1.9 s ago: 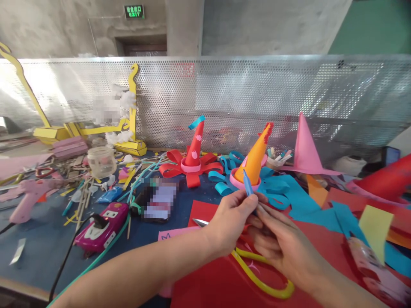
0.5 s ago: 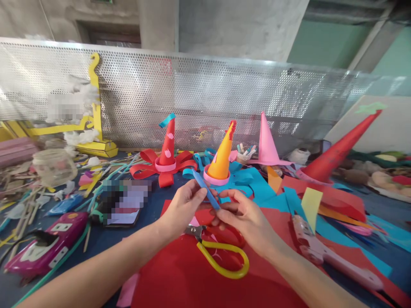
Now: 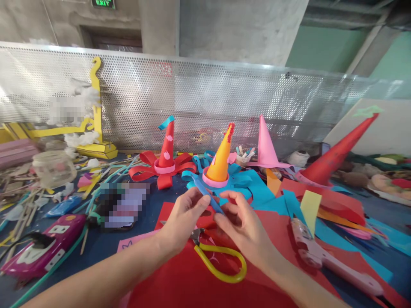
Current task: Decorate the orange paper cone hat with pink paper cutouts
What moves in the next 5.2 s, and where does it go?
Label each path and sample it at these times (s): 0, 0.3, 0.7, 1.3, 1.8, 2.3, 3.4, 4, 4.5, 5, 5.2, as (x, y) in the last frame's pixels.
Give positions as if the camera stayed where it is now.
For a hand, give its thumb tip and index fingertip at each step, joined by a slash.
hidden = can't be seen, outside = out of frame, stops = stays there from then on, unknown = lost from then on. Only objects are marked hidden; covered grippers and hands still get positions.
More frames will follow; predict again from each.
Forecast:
blue marker pen: (208, 196) (232, 186) (269, 196) (246, 243) (271, 202) (233, 229) (263, 224) (263, 222) (262, 220) (269, 222) (250, 233)
scissors with yellow and red handles: (209, 249) (209, 249) (209, 249) (209, 249) (209, 249) (209, 249) (232, 229) (238, 233) (236, 232) (242, 231) (241, 224)
left hand: (214, 196)/(214, 199) (227, 218)/(226, 222) (209, 233)/(213, 244) (233, 246)/(239, 249) (281, 270)/(275, 241) (210, 212)/(243, 245) unknown
right hand: (215, 213)/(218, 202) (238, 212)/(224, 205) (270, 206)/(263, 189) (227, 253)/(224, 250) (254, 192)/(252, 203) (216, 250)/(227, 249) (250, 238)/(256, 240) (256, 241)/(256, 246) (257, 241)/(256, 245) (263, 238)/(261, 242) (268, 260)/(245, 255)

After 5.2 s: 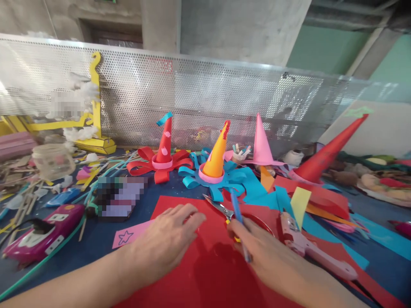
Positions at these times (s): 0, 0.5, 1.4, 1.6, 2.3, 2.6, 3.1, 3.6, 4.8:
blue marker pen: (240, 224) (212, 211) (216, 224) stops
scissors with yellow and red handles: (228, 215) (228, 215) (228, 215) (228, 215) (228, 215) (228, 215) (237, 222) (277, 206) (232, 228)
pink paper strip with drawn star: (138, 233) (182, 213) (173, 199) (184, 190) (179, 192) (166, 184) (165, 188) (163, 187) (180, 231)
left hand: (188, 228)/(198, 229) (172, 219)/(180, 216) (194, 228)/(208, 225) (187, 228)/(204, 229) (197, 198)/(195, 207) (186, 189)/(184, 195) (188, 198)/(185, 199) (186, 197)/(182, 199) (226, 157)/(215, 146)
right hand: (255, 248)/(234, 243) (239, 243)/(216, 235) (200, 226)/(204, 222) (209, 214)/(212, 219) (211, 204)/(213, 214) (242, 208)/(237, 212) (248, 223)/(238, 210) (260, 207)/(255, 190) (246, 240)/(231, 218)

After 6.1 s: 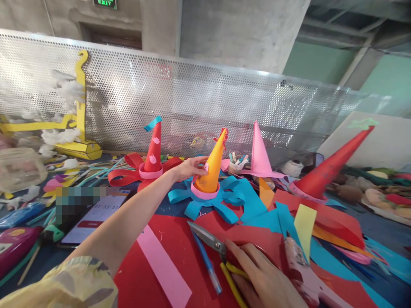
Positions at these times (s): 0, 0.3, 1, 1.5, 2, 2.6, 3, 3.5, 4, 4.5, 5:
right hand: (242, 271)/(223, 245) (242, 269)/(224, 242) (244, 270)/(226, 243) (242, 270)/(226, 243) (236, 252)/(225, 253) (210, 172)/(214, 163) (209, 172)/(213, 164) (207, 169)/(213, 164) (207, 168)/(213, 162) stops

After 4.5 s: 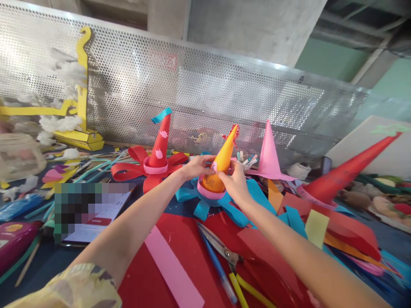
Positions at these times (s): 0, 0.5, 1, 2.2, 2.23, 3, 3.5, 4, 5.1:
left hand: (219, 175)/(224, 160) (220, 175)/(224, 160) (219, 175)/(224, 161) (219, 175)/(224, 161) (219, 175)/(224, 161) (217, 175)/(224, 161) (215, 179)/(224, 158) (221, 175)/(224, 160) (205, 173)/(203, 168)
right hand: (219, 170)/(225, 163) (219, 170)/(226, 161) (219, 171)/(225, 161) (219, 173)/(224, 161) (219, 173)/(224, 161) (219, 171)/(224, 163) (226, 175)/(231, 166) (239, 196)/(236, 189) (253, 218)/(249, 217)

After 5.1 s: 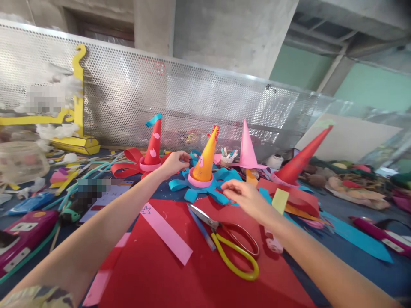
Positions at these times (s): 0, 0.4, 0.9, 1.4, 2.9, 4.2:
orange cone hat with blue loops: (205, 163) (205, 163) (205, 163) (205, 163) (205, 163) (210, 151)
pale pink glue gun: (274, 243) (279, 241) (275, 232) (253, 219) (258, 222) (258, 222)
left hand: (193, 165)/(191, 161) (193, 168)/(190, 164) (201, 164)/(196, 159) (216, 163)/(209, 155) (193, 170)/(192, 166) (198, 166)/(205, 173)
right hand: (226, 191)/(225, 192) (290, 245)/(282, 240) (289, 239)/(275, 233) (259, 215)/(250, 211) (201, 163)/(205, 156) (202, 153)/(208, 140)

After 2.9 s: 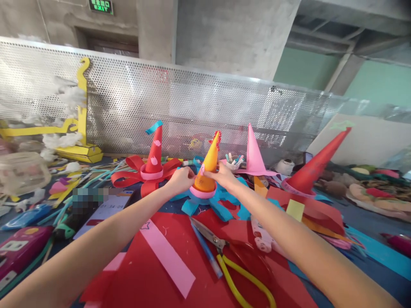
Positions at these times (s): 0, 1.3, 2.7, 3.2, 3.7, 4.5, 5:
orange cone hat with blue loops: (208, 170) (212, 158) (234, 138) (243, 134) (236, 139) (213, 162) (214, 165)
left hand: (195, 179)/(193, 175) (200, 175)/(208, 183) unknown
right hand: (203, 171)/(207, 163) (204, 161)/(210, 147) (231, 140)/(235, 131) (242, 135)/(246, 128) (234, 139)/(238, 133) (211, 164)/(213, 157) (211, 163)/(210, 161)

